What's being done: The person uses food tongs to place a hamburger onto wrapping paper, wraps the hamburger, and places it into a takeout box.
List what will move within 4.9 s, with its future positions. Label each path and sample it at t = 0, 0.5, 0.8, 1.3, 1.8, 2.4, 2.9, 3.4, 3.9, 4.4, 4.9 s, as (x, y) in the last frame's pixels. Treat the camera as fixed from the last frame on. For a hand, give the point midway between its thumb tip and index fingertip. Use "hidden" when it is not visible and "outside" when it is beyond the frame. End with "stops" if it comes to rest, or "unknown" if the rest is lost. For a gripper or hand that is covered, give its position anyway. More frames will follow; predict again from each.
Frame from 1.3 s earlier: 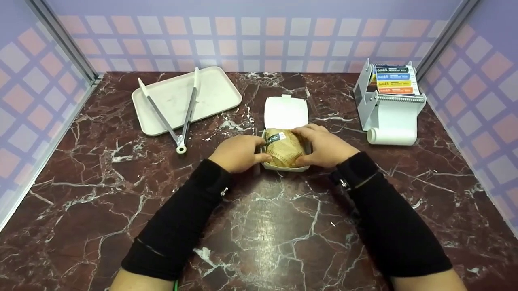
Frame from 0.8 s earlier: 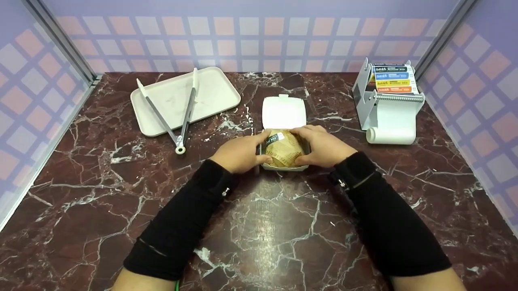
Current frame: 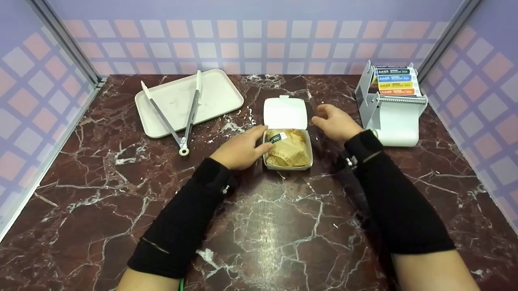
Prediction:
left hand: (268, 133) (278, 149) (276, 148) (276, 145) (267, 140) (265, 131) (267, 133) (267, 133) (266, 136) (272, 137) (274, 137)
right hand: (312, 111) (303, 112) (303, 112) (301, 108) (296, 113) (298, 125) (294, 136) (292, 134) (291, 136) (288, 137) (285, 135)

